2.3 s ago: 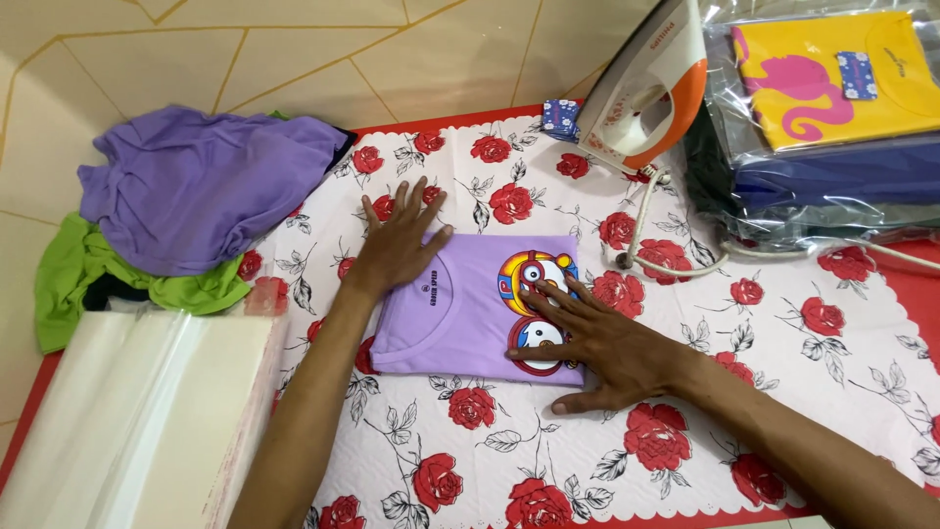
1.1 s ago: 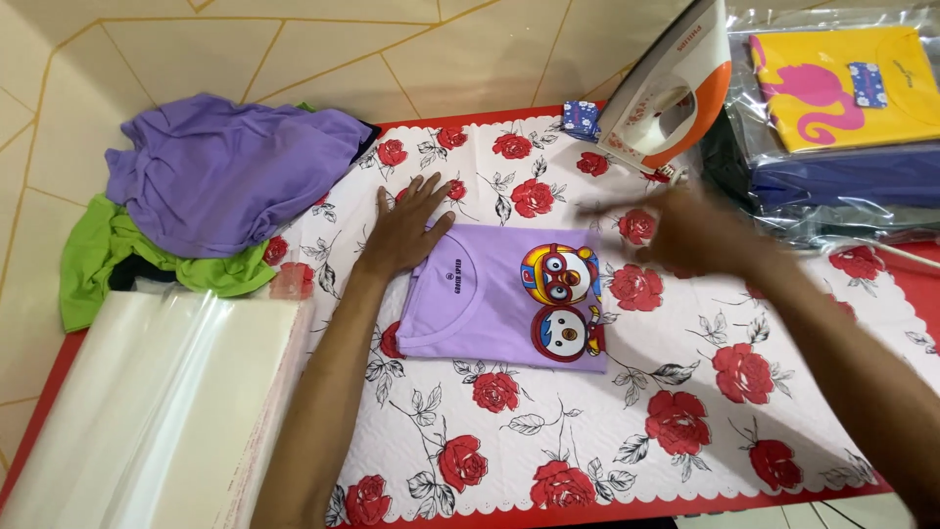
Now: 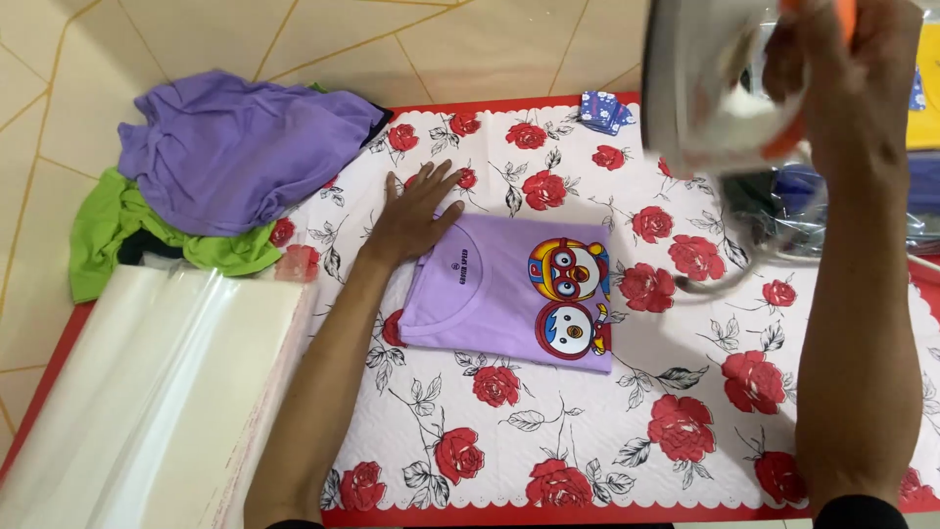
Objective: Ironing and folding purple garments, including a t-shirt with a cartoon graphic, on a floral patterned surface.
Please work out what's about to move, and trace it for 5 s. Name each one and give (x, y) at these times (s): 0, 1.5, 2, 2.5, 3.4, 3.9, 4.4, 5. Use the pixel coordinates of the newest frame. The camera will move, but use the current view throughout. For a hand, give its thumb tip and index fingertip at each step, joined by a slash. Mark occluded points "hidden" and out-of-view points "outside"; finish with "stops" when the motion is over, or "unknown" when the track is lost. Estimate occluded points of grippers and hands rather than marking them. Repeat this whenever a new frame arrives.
white and orange clothes iron: (734, 81) (586, 238) (592, 281) (593, 320) (543, 327) (524, 331) (519, 328) (528, 312)
right hand: outside/(781, 48) (537, 206)/(565, 197) (540, 280)/(557, 260) (558, 327)/(557, 304) (506, 337)/(527, 308) (482, 338)/(509, 307) (467, 324)/(501, 299) (474, 301)/(511, 280)

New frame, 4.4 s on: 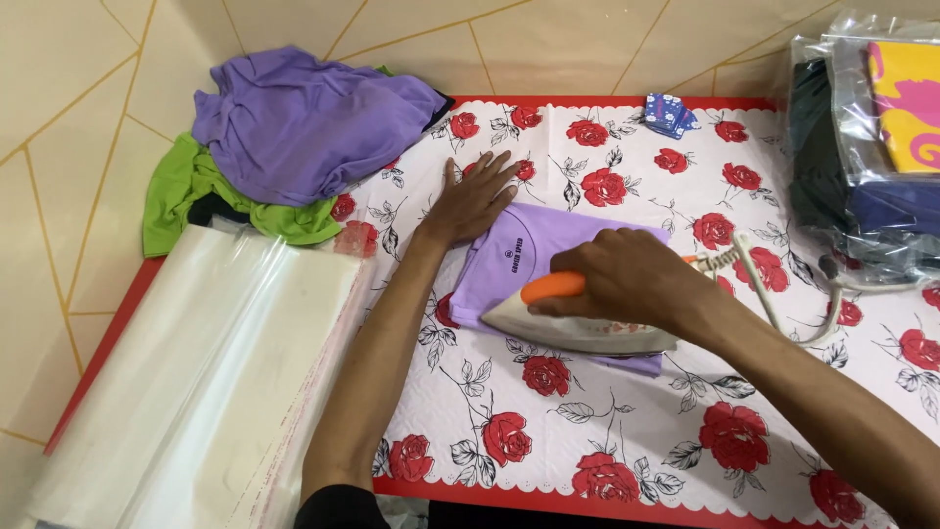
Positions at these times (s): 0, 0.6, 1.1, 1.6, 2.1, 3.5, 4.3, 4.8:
white and orange clothes iron: (580, 314) (590, 299) (636, 294) (670, 318) (675, 253) (625, 227) (611, 234) (590, 249)
right hand: (531, 305)/(562, 284) (540, 283)/(573, 267) (583, 288)/(606, 273) (625, 320)/(637, 297) (619, 230)/(647, 224) (571, 198)/(594, 193) (564, 210)/(594, 203) (540, 239)/(565, 224)

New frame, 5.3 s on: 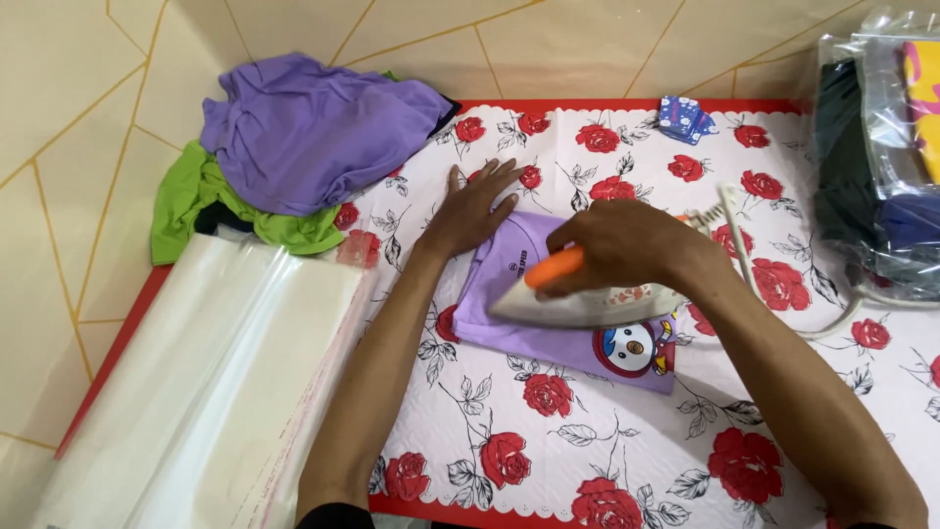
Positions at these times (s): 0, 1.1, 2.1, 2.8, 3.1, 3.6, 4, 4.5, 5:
white and orange clothes iron: (587, 291) (685, 328) (705, 302) (711, 238) (797, 147) (831, 84) (800, 97) (796, 103) (828, 106)
right hand: (538, 292)/(558, 270) (596, 343)/(602, 305) (672, 276)/(682, 259) (653, 196)/(684, 183) (785, 83)/(802, 123) (902, 64)/(836, 60) (852, 84)/(800, 83) (807, 102)/(810, 92) (830, 95)/(853, 61)

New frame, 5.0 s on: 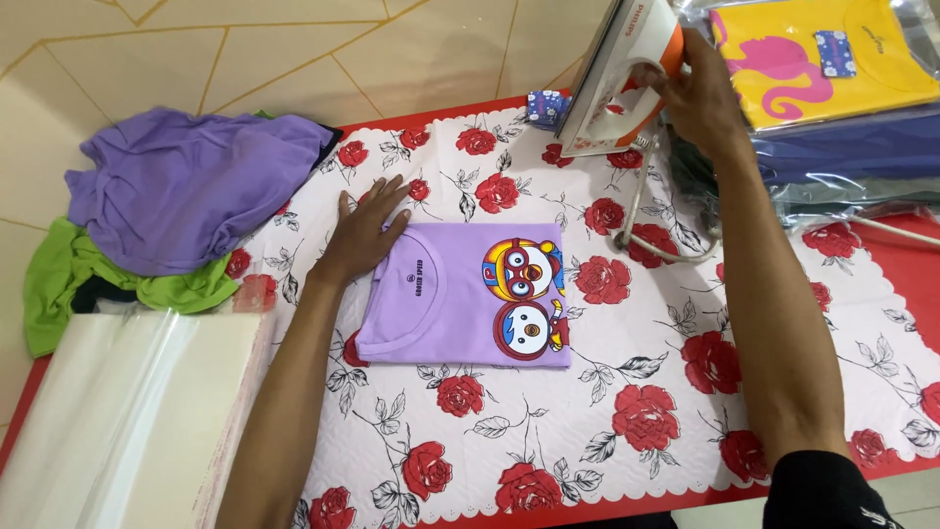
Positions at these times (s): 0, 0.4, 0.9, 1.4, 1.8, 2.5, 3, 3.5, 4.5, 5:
white and orange clothes iron: (620, 81) (625, 79) (602, 68) (602, 68) (602, 68) (602, 68) (602, 68) (615, 77) (471, 225) (440, 262)
folded purple cartoon t-shirt: (467, 294) (467, 294) (467, 295) (459, 284) (424, 164) (461, 289) (447, 298) stops
left hand: (408, 214)/(412, 187) (409, 213)/(410, 187) (416, 231)/(422, 217) (405, 221)/(409, 212) (369, 148)/(357, 135) (392, 241)/(396, 224) (390, 234)/(386, 236) (383, 231)/(383, 238) (384, 235)/(386, 232) (388, 235)/(389, 230)
right hand: (642, 69)/(653, 37) (649, 88)/(691, 21) (543, 227)/(539, 208) (535, 214)/(530, 203) (539, 121)/(542, 102) (540, 212)/(539, 208) (555, 138)/(546, 117) (656, 60)/(647, 73) (481, 207)/(498, 189) (464, 236)/(472, 216)

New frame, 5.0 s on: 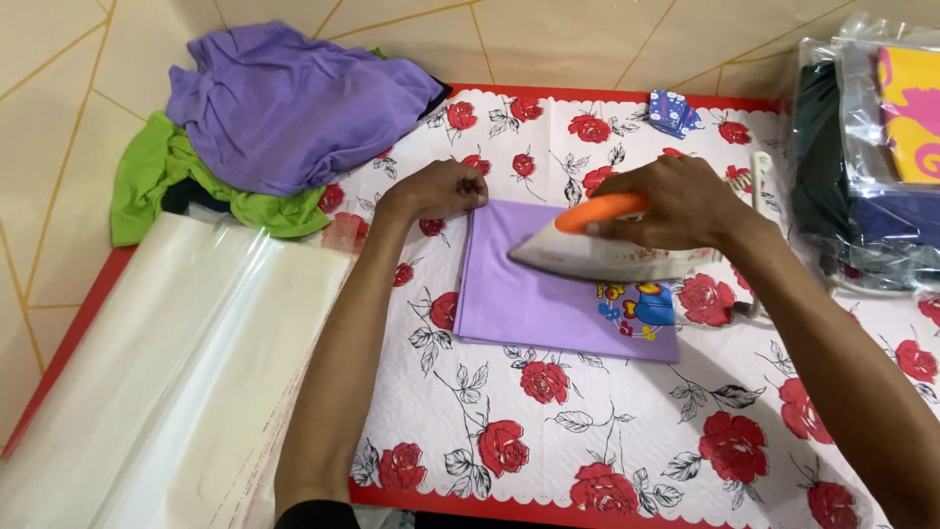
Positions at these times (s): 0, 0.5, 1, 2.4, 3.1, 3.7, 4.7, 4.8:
white and orange clothes iron: (614, 244) (566, 238) (552, 274) (618, 315) (675, 303) (774, 312) (739, 312) (726, 315)
left hand: (485, 203)/(484, 199) (487, 199)/(485, 197) (485, 200)/(484, 199) (485, 199)/(482, 200) (483, 199)/(483, 199) (593, 304)/(611, 303) (561, 430)/(543, 356) (533, 421)/(514, 345)
right hand: (590, 222)/(595, 204) (547, 207)/(562, 196) (548, 262)/(539, 239) (565, 318)/(553, 298) (633, 304)/(613, 273) (614, 273)/(605, 252) (614, 275)/(601, 252) (615, 284)/(600, 254)

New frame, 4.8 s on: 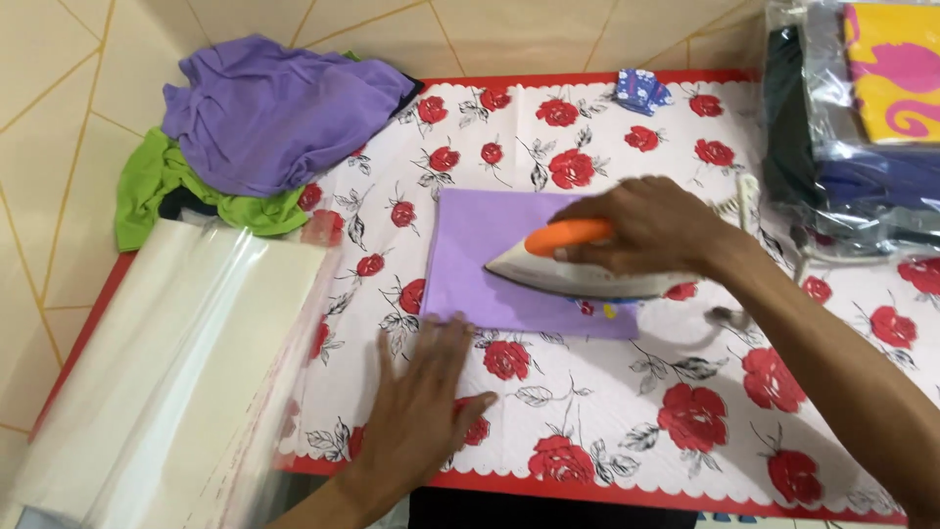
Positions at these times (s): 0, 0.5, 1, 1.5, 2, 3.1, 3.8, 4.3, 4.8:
white and orange clothes iron: (590, 264) (592, 317) (608, 333) (569, 248) (541, 216) (524, 225) (519, 289) stops
left hand: (493, 393)/(469, 320) (441, 382)/(431, 321) (432, 373)/(424, 317) (431, 373)/(423, 319) (434, 377)/(424, 320) (432, 377)/(420, 321) stops
right hand: (559, 256)/(550, 230) (586, 318)/(561, 295) (600, 363)/(582, 324) (552, 237)/(542, 216) (514, 199)/(530, 192) (484, 209)/(531, 208) (490, 278)/(520, 272) (490, 280)/(521, 269) (489, 285)/(516, 261)

